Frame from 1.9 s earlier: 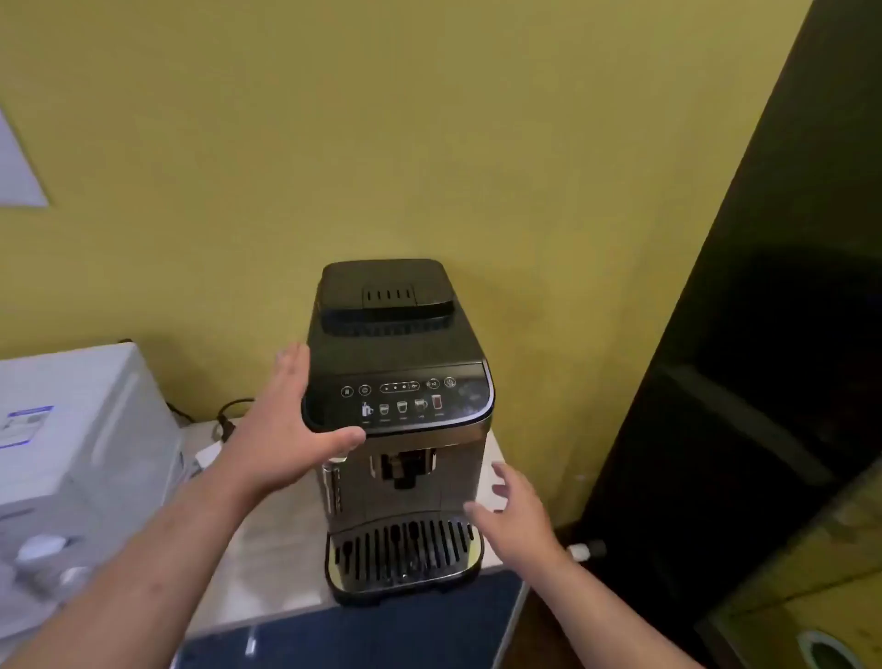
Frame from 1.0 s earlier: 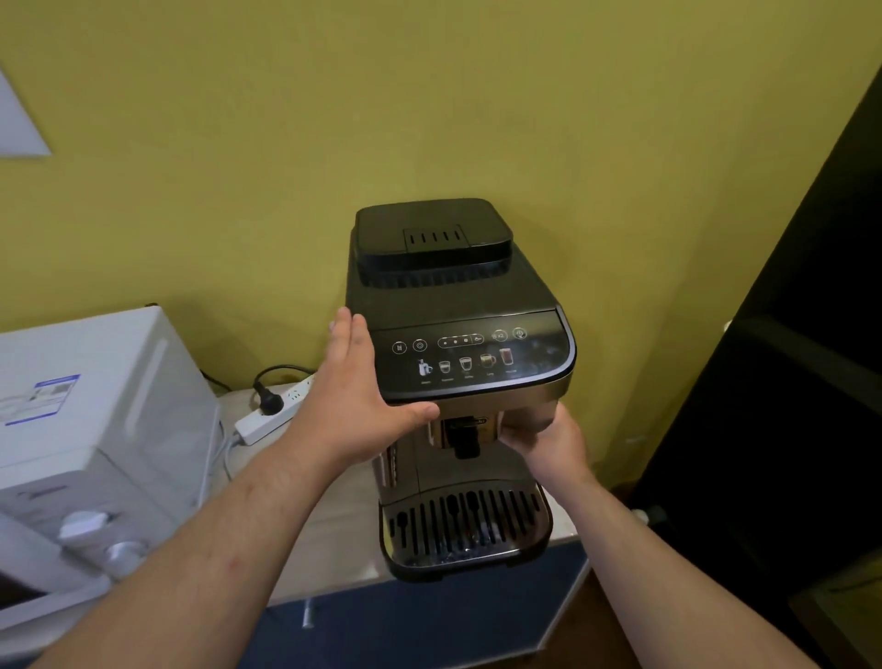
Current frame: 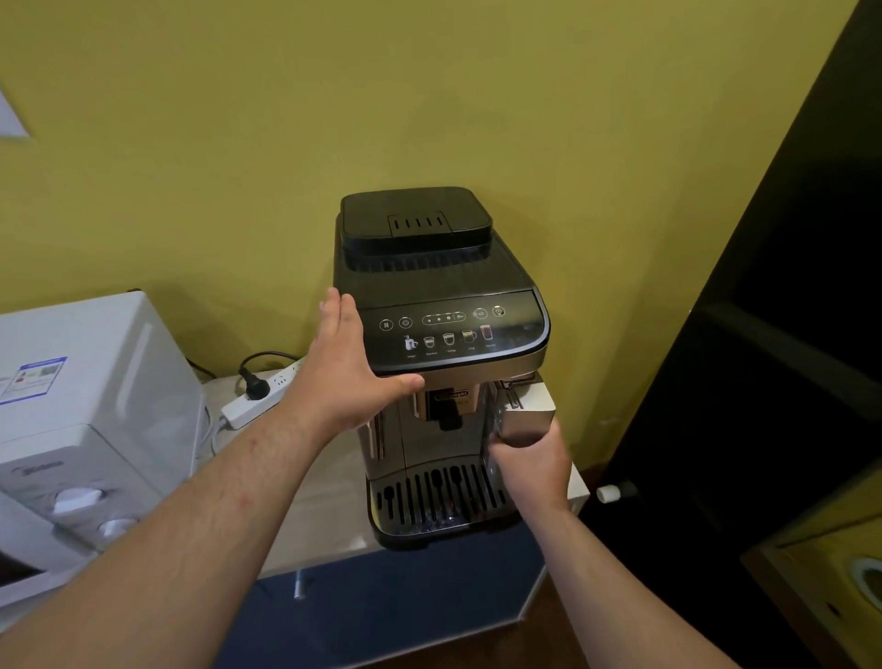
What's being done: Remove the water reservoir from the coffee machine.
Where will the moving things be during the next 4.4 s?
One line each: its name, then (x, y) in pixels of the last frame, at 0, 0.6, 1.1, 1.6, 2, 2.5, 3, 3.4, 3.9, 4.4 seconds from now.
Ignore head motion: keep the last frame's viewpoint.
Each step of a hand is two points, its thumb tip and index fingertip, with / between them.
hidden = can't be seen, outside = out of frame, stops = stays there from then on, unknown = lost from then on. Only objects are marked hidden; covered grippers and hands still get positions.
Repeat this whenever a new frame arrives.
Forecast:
clear water reservoir with silver front: (518, 419) (531, 434) (553, 469) (614, 526) (750, 617) (851, 656) outside (793, 491) (698, 421) (693, 421)
narrow clear plastic reservoir lid: (515, 383) (525, 400) (543, 431) (610, 491) (739, 554) (845, 607) outside (667, 470) (554, 421) (543, 416)
left hand: (422, 377)/(344, 288) (423, 377)/(343, 288) (420, 376)/(341, 289) (420, 372)/(353, 294) (738, 548)/(709, 579) (806, 573)/(794, 593) (817, 506)/(816, 530) (672, 445)/(629, 453) (575, 435)/(525, 421) (550, 427)/(514, 424)
right hand: (486, 442)/(524, 420) (501, 485)/(545, 456) (525, 563)/(575, 539) outside/(685, 645) outside outside outside (838, 622)/(857, 548) (731, 516)/(752, 469) (721, 510)/(742, 467)

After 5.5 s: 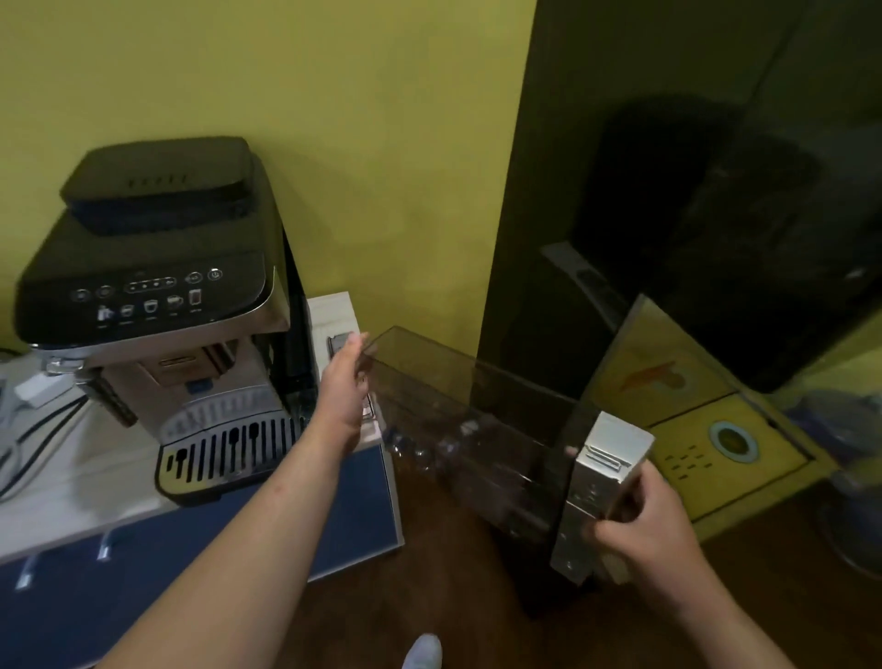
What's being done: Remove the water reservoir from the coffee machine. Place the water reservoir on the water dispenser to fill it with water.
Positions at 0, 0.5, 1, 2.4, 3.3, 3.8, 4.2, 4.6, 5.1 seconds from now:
clear water reservoir with silver front: (489, 448) outside outside outside outside outside outside outside outside
left hand: (353, 335)/(378, 334) (427, 476)/(469, 491) (587, 515)/(638, 535) outside (873, 406)/(856, 404) (837, 383)/(831, 378) (847, 354)/(848, 354) outside outside
right hand: (568, 534)/(584, 460) outside/(861, 620) outside outside outside outside outside outside outside

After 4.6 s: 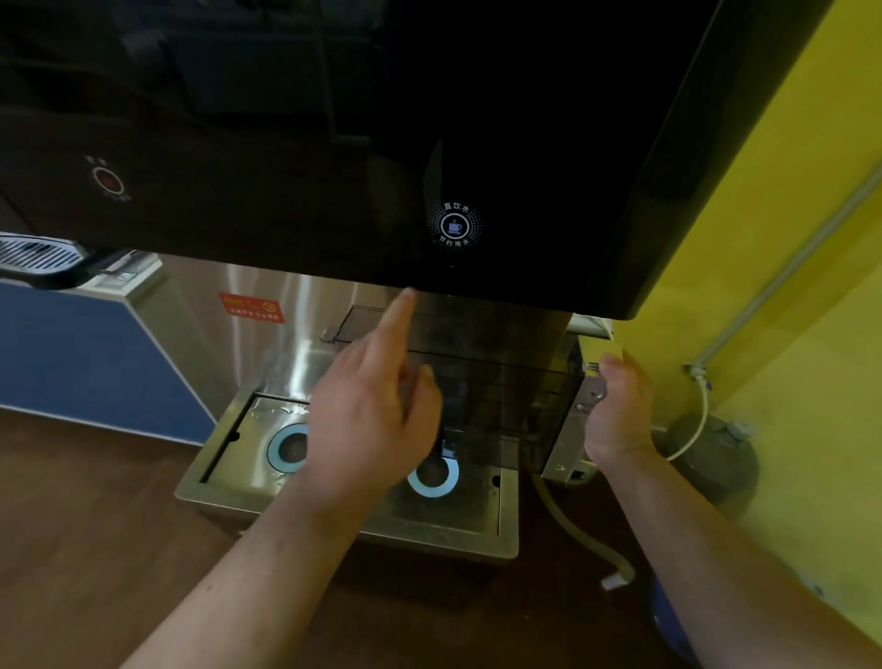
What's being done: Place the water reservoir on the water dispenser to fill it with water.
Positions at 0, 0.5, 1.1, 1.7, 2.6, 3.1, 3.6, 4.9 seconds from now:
clear water reservoir with silver front: (470, 399) (482, 394) (463, 390) (468, 385) (466, 386) (467, 386) (469, 385) (474, 381)
left hand: (420, 361)/(408, 287) (460, 341)/(438, 227) (340, 332)/(332, 323) (341, 320)/(355, 315) (337, 328)/(362, 327) (338, 322)/(363, 318) (340, 323)/(365, 322) (348, 320)/(372, 327)
right hand: (603, 359)/(591, 376) (608, 352)/(606, 370) (604, 350)/(594, 364) (614, 352)/(591, 347) (610, 353)/(599, 362) (610, 350)/(595, 366) (612, 349)/(596, 367) (617, 345)/(599, 363)

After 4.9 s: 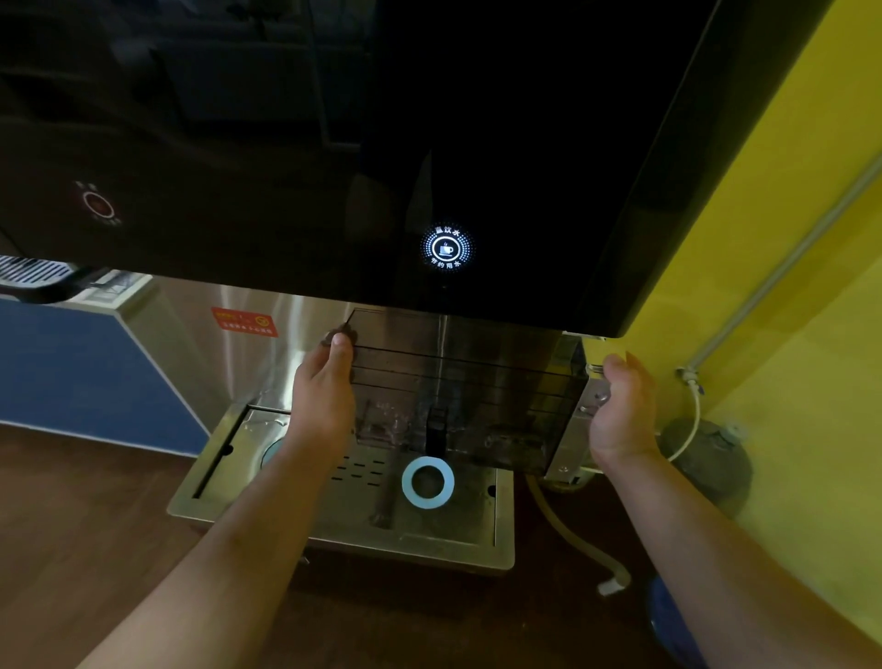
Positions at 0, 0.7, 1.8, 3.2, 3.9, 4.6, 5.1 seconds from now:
left hand: (342, 337)/(366, 344) (344, 339)/(369, 340) (341, 338)/(367, 342) (348, 339)/(373, 343) (340, 336)/(370, 343) (439, 346)/(422, 257) (427, 333)/(406, 264)

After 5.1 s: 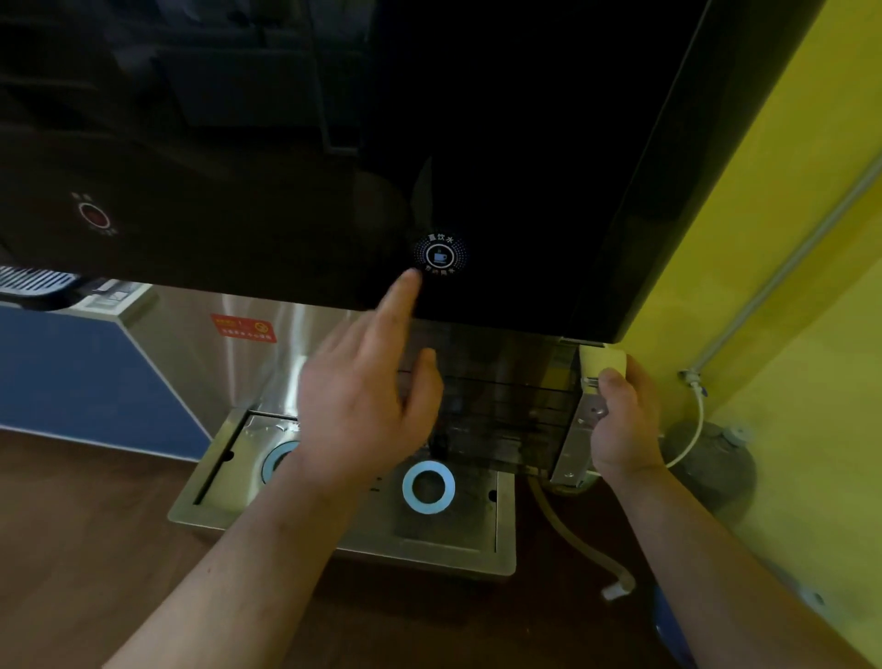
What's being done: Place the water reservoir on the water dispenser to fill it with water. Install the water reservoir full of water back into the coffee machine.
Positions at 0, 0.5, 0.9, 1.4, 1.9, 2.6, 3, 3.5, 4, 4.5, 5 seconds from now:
clear water reservoir with silver front: (469, 403) (445, 440) (334, 484) (72, 482) outside outside outside outside outside outside outside
left hand: (422, 341)/(401, 271) (294, 390)/(324, 384) (158, 459)/(187, 443) outside outside outside outside outside outside outside outside
right hand: (602, 367)/(584, 377) (591, 396)/(569, 394) (491, 429)/(467, 420) (254, 420)/(241, 420) (22, 384)/(25, 367) outside outside outside outside outside/(10, 201) (106, 238)/(118, 241)

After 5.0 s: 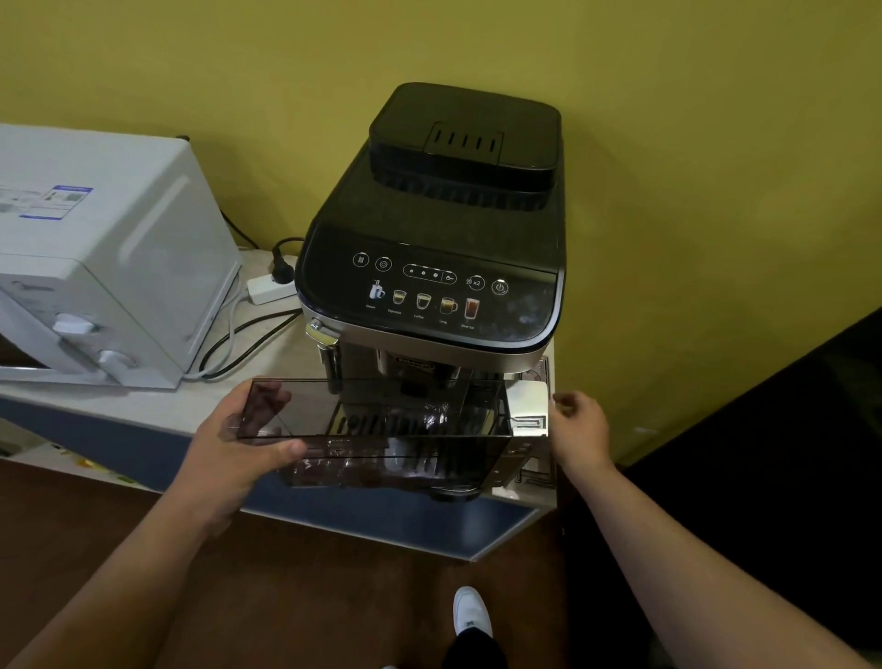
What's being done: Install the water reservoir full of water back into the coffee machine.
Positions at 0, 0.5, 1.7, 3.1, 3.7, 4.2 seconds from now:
clear water reservoir with silver front: (395, 435) (394, 436) (392, 446) (385, 454) (384, 451) (390, 449)
narrow clear plastic reservoir lid: (543, 414) (542, 411) (500, 404) (363, 416) (367, 420) (378, 417)
left hand: (299, 454)/(288, 389) (298, 450)/(288, 386) (303, 454)/(292, 396) (303, 467)/(287, 403) (303, 469)/(287, 405) (305, 479)/(289, 405)
right hand: (544, 396)/(548, 396) (540, 425)/(538, 429) (573, 456)/(559, 448) (396, 415)/(388, 419) (399, 440)/(393, 403) (492, 446)/(490, 380)

